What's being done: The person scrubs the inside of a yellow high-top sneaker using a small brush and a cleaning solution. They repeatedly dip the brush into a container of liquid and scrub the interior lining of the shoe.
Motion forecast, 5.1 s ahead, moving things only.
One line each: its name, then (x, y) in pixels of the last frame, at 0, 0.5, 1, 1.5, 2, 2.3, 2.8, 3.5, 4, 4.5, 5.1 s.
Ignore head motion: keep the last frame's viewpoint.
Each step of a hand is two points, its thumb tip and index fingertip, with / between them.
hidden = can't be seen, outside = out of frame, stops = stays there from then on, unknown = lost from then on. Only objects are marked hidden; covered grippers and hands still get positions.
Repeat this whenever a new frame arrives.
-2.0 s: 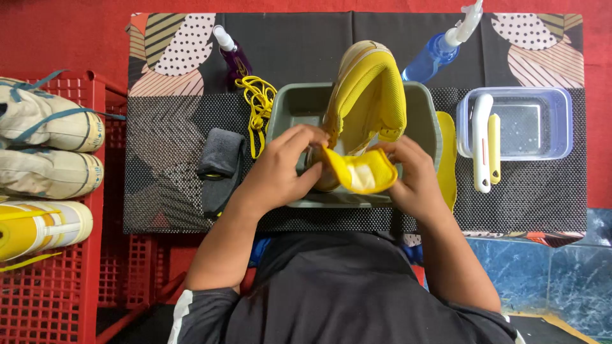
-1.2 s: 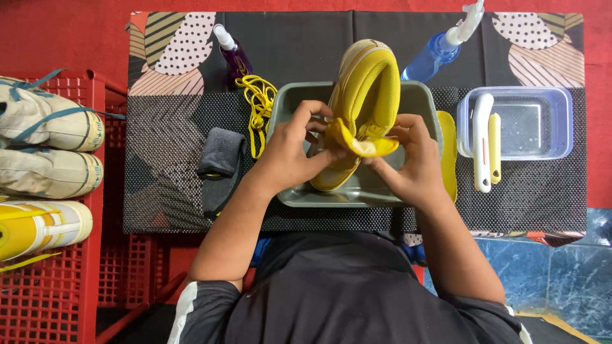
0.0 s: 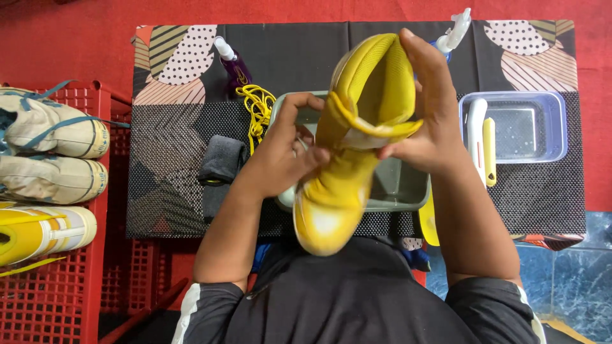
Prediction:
yellow high-top sneaker: (356, 141) (340, 186) (347, 178) (349, 192) (351, 189) (352, 189) (368, 159) (375, 113) (356, 113) (351, 115) (350, 116)
left hand: (326, 155)/(316, 106) (324, 161)/(323, 137) (331, 168)/(315, 137) (316, 269)/(333, 247) (340, 271)/(352, 208) (338, 255)/(362, 201) (284, 217)/(319, 196) (373, 152)/(348, 79) (331, 149)/(335, 81) (316, 151)/(331, 85) (344, 145)/(355, 100)
right hand: (371, 166)/(409, 35) (357, 139)/(368, 86) (361, 139)/(366, 100) (407, 252)/(387, 239) (389, 264)/(367, 210) (378, 138)/(355, 114) (430, 172)/(444, 159) (353, 191)/(360, 185) (342, 197)/(343, 189) (377, 174)/(381, 154) (369, 174)/(370, 160)

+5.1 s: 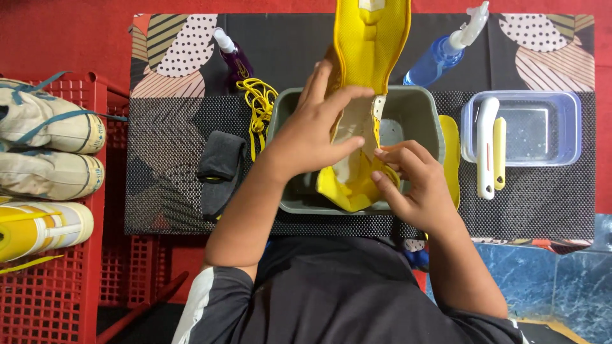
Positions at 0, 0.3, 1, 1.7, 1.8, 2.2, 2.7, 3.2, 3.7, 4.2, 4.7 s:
left hand: (354, 143)/(368, 96) (338, 139)/(359, 80) (323, 130)/(339, 98) (336, 119)/(359, 81) (343, 114)/(356, 80) (338, 101)/(342, 50) (350, 101)/(360, 50) (351, 85)/(353, 52) (323, 104)/(346, 60) (321, 106)/(347, 59) (334, 117)/(356, 60)
right hand: (379, 174)/(381, 159) (389, 175)/(387, 155) (396, 102)/(405, 82) (388, 123)/(383, 101) (371, 173)/(366, 138) (430, 55)/(423, 30) (384, 5)/(392, 9) (376, 117)/(391, 79) (394, 115)/(404, 113) (391, 116)/(391, 97) (437, 49)/(495, 2)

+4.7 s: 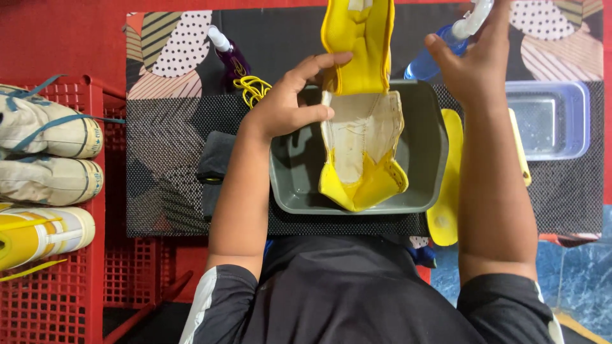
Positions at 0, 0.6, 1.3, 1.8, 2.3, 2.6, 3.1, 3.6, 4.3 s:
blue spray bottle: (440, 50) (486, 88) (459, 232) (453, 229) (452, 97) (452, 35) (434, 39) stops
small yellow brush: (519, 149) (519, 149) (519, 149) (519, 149) (519, 149) (519, 149) (519, 149) (519, 149) (582, 149)
right hand: (433, 43)/outside (507, 72)/(519, 53) (440, 248)/(427, 208) (441, 243)/(437, 207) unknown

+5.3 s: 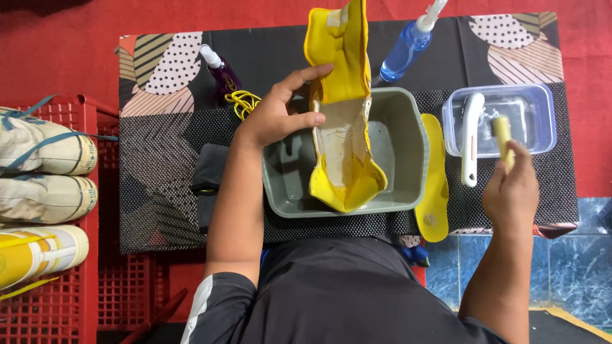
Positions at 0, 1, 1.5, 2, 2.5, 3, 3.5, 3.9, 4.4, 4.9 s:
small yellow brush: (504, 145) (498, 146) (505, 144) (474, 152) (503, 131) (327, 143) (319, 157) (320, 152) (326, 168) (325, 172)
left hand: (321, 123)/(330, 70) (321, 122)/(328, 69) (320, 122)/(328, 69) (320, 123)/(327, 70) (320, 123)/(327, 70) (317, 120)/(325, 67) (314, 117)/(324, 66) (311, 113)/(324, 64) (308, 112)/(322, 62) (309, 112)/(322, 58)
right hand: (500, 163)/(511, 146) (499, 167)/(512, 149) (487, 159)/(510, 145) (469, 167)/(506, 145) (504, 152)/(516, 142) (370, 145)/(356, 136) (341, 137)/(335, 136) (339, 130)/(339, 123) (330, 141)/(333, 139) (331, 151)/(330, 149)

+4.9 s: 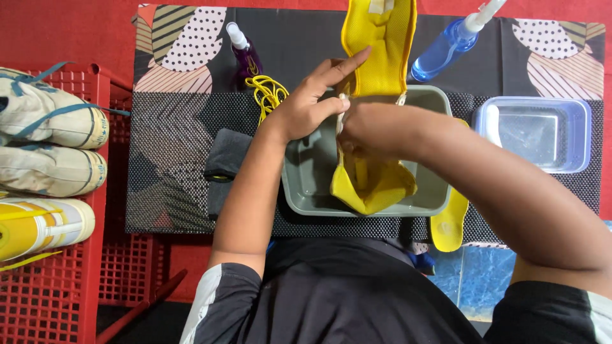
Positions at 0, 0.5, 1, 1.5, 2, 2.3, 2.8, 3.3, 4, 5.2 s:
small yellow brush: (361, 172) (368, 160) (358, 125) (360, 97) (357, 116) (359, 96) (360, 113) (364, 163) (373, 122) (358, 173)
right hand: (359, 149)/(357, 147) (356, 139)/(345, 124) (363, 114)/(353, 87) (369, 88)/(373, 59) (367, 96)/(360, 74) (372, 82)/(373, 61) (381, 97)/(371, 84) (374, 120)/(362, 112) (386, 95)/(379, 73) (367, 137)/(359, 122)

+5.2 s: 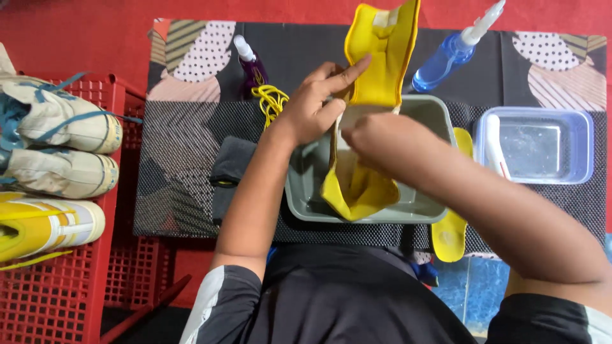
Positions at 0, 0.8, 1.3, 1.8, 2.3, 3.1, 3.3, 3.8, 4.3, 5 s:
small yellow brush: (360, 178) (359, 170) (372, 125) (372, 128) (352, 175) (353, 154) (352, 155) (362, 133) (347, 141) (353, 113)
right hand: (369, 142)/(361, 128) (374, 132)/(370, 114) (389, 110)/(384, 92) (385, 112)/(373, 85) (362, 137)/(354, 120) (368, 121)/(363, 103) (373, 125)/(363, 105) (377, 122)/(372, 103) (361, 128)/(368, 108) (380, 108)/(377, 104)

